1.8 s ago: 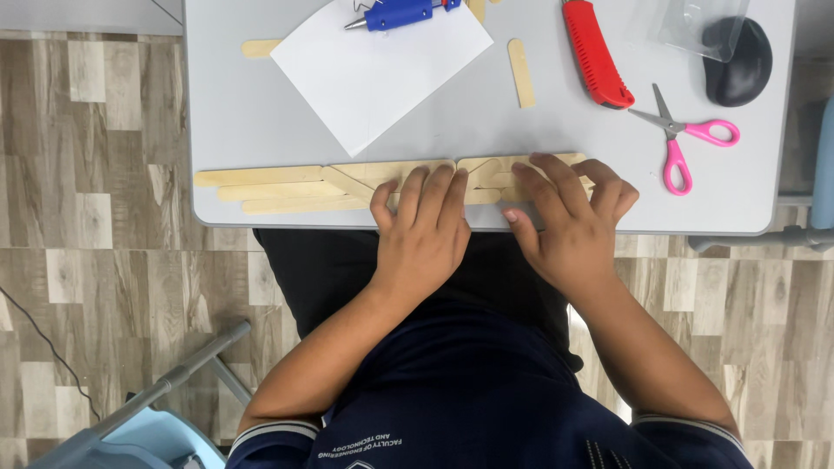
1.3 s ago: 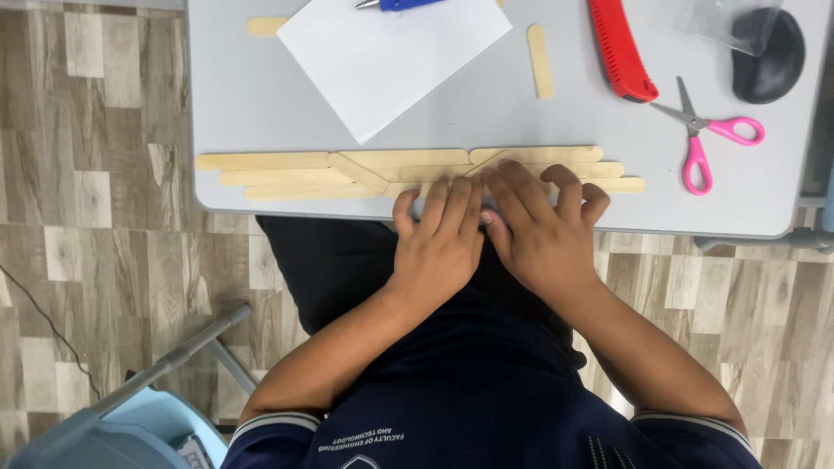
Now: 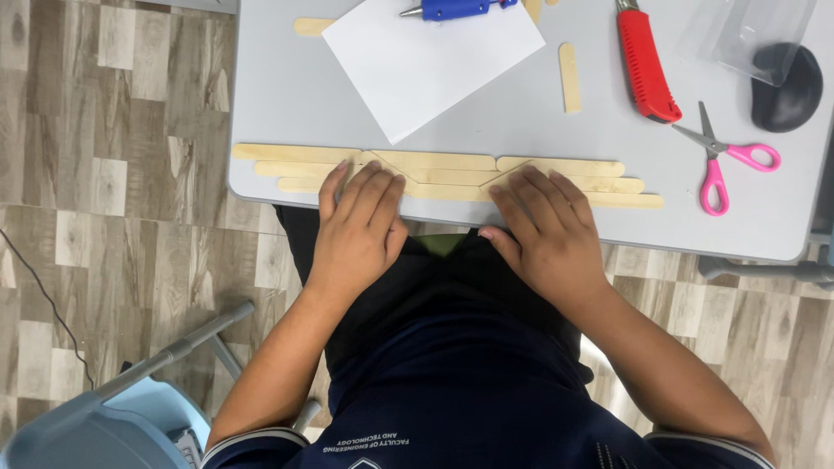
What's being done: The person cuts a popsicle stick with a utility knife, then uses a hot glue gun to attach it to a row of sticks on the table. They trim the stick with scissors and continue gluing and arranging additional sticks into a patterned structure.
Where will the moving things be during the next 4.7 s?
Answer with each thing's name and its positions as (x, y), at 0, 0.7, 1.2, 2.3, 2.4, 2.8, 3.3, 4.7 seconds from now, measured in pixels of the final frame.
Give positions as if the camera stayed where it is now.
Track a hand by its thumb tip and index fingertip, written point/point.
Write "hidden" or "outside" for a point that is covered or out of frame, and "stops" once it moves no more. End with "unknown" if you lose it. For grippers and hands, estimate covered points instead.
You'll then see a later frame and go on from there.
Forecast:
glued popsicle stick panel: (446, 176) (446, 176) (446, 176) (446, 176) (446, 176) (446, 176) (437, 176) (441, 207)
left hand: (394, 212)/(398, 177) (398, 213)/(396, 180) (404, 213)/(397, 179) (406, 212)/(397, 179) (406, 212)/(397, 179) (407, 214)/(395, 180) (403, 215)/(391, 185) (377, 236)/(393, 213)
right hand: (480, 227)/(498, 188) (485, 223)/(497, 194) (488, 222)/(495, 194) (489, 222)/(494, 192) (489, 221)/(493, 192) (489, 221)/(492, 193) (497, 229)/(503, 201) (504, 239)/(516, 201)

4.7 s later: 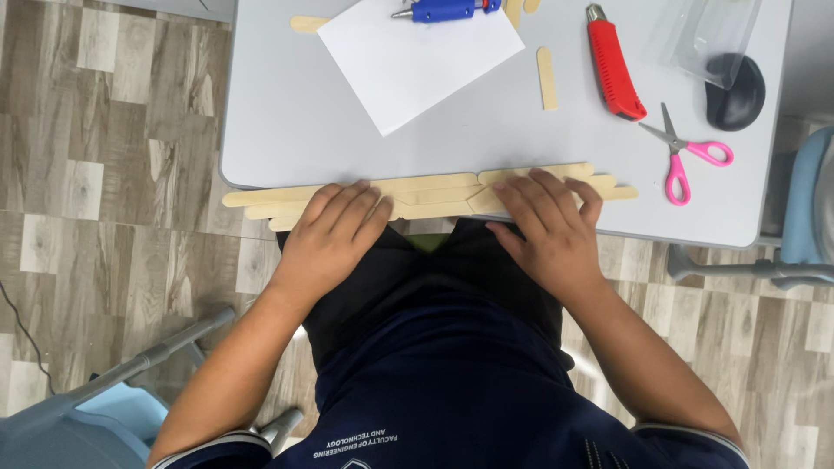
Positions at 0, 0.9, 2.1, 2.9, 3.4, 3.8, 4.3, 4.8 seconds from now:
glued popsicle stick panel: (430, 197) (441, 159) (439, 159) (441, 158) (438, 158) (438, 193) (446, 156) (460, 153)
left hand: (372, 216)/(388, 193) (411, 196)/(397, 157) (451, 208)/(424, 157) (439, 197)/(397, 159) (428, 205)/(396, 159) (353, 214)/(365, 185) (354, 145)/(364, 123) (335, 176)/(321, 120)
right hand: (491, 222)/(502, 184) (489, 211)/(510, 164) (472, 216)/(507, 161) (464, 218)/(508, 161) (478, 215)/(511, 163) (528, 232)/(553, 187) (571, 160)/(585, 118) (700, 208)/(714, 196)

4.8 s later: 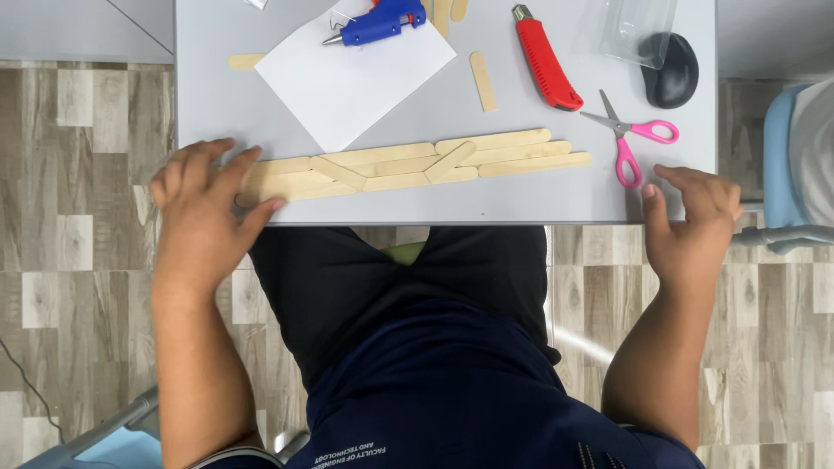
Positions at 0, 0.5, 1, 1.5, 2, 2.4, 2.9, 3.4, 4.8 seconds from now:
glued popsicle stick panel: (407, 165) (377, 169) (376, 169) (381, 167) (395, 167) (403, 159) (402, 167) (409, 161) (401, 145)
pink-handled scissors: (627, 135) (627, 135) (627, 135) (627, 135) (634, 148) (631, 155) (645, 190) (621, 183) (541, 247)
left hand: (280, 204)/(256, 154) (212, 211)/(193, 185) (254, 186)/(247, 150) (506, 202)/(519, 145) (513, 199)/(543, 148) (524, 196)/(561, 144) (522, 218)/(566, 162) (518, 218)/(549, 175) (532, 155)/(548, 152)
right hand: (644, 190)/(654, 176) (545, 180)/(558, 145) (537, 194)/(549, 164) (635, 166)/(666, 134) (644, 175)/(666, 159) (646, 183)/(659, 173) (640, 212)/(644, 211) (598, 207)/(600, 205) (525, 268)/(513, 267)

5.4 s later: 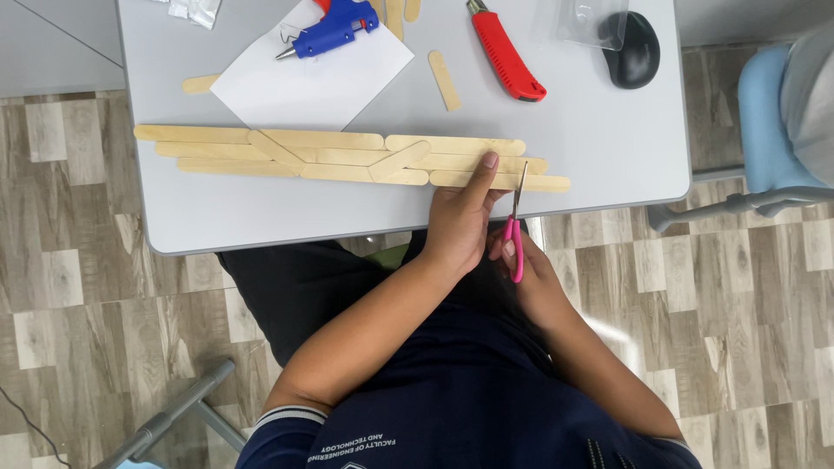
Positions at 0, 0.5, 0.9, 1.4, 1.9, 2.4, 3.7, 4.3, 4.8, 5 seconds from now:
left hand: (489, 156)/(504, 152) (488, 153)/(504, 148) (491, 156)/(505, 150) (490, 154)/(505, 152) (491, 155)/(506, 153) (492, 156)/(505, 153) (496, 152)/(503, 148) (501, 163)/(508, 168) stops

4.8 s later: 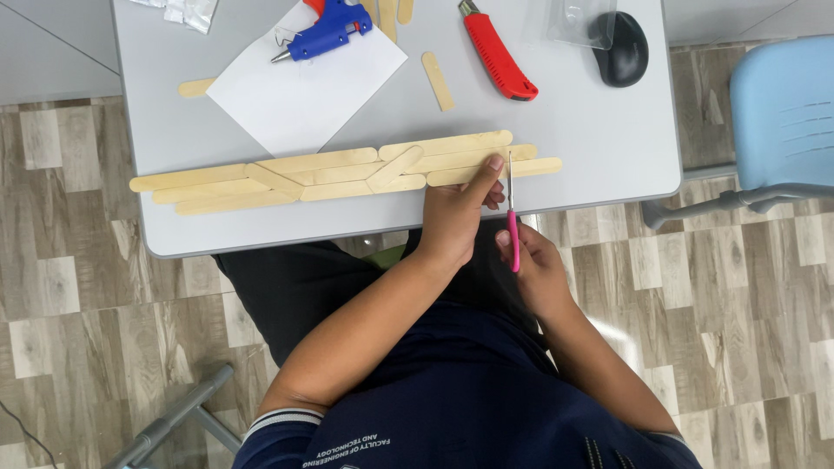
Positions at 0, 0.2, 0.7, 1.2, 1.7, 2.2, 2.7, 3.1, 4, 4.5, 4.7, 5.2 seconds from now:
pink-handled scissors: (512, 212) (511, 212) (511, 207) (508, 207) (510, 208) (509, 208) (509, 204) (510, 198) stops
left hand: (497, 161)/(499, 169) (495, 159)/(499, 167) (495, 159)/(498, 166) (494, 158)/(498, 164) (491, 159)/(496, 165) (490, 164)/(495, 168) (489, 161)/(493, 167) (491, 162)/(495, 163) (483, 140)/(482, 143) stops
right hand: (499, 231)/(501, 252) (498, 232)/(503, 255) (500, 228)/(499, 247) (497, 231)/(495, 245) (503, 232)/(498, 241) (502, 227)/(495, 242) (500, 226)/(503, 245) (502, 215)/(502, 236) (497, 215)/(496, 235) (497, 212)/(499, 235) (494, 216)/(499, 240) (492, 213)/(493, 237)

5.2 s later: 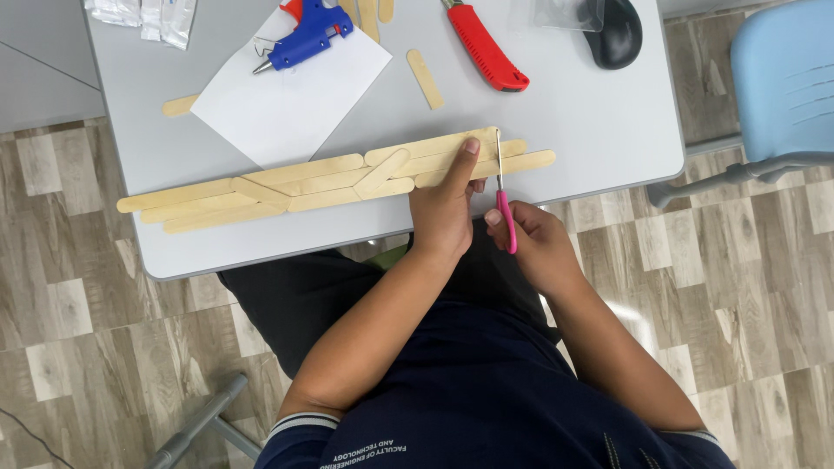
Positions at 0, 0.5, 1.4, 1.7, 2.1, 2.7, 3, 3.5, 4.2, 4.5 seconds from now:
glued popsicle stick panel: (336, 181) (331, 185) (333, 190) (336, 190) (338, 189) (359, 155) (364, 161) (351, 172) (335, 167) (309, 192)
pink-handled scissors: (502, 191) (500, 193) (501, 194) (504, 193) (501, 192) (535, 220) (519, 203) (511, 194) (517, 227) (601, 192)
left hand: (472, 144)/(473, 148) (469, 142)/(471, 145) (473, 146)/(475, 147) (473, 147)/(475, 148) (468, 142)/(468, 143) (481, 135)/(483, 133) (494, 142)/(490, 136) (487, 145)/(486, 142) (470, 150)/(465, 140) (494, 216)/(491, 209)
right hand: (490, 212)/(492, 235) (488, 217)/(492, 237) (491, 216)/(499, 240) (495, 215)/(503, 237) (490, 217)/(500, 237) (524, 244)/(516, 253) (507, 226)/(506, 237) (497, 212)/(498, 232) (516, 253)/(516, 259) (585, 227)/(562, 227)

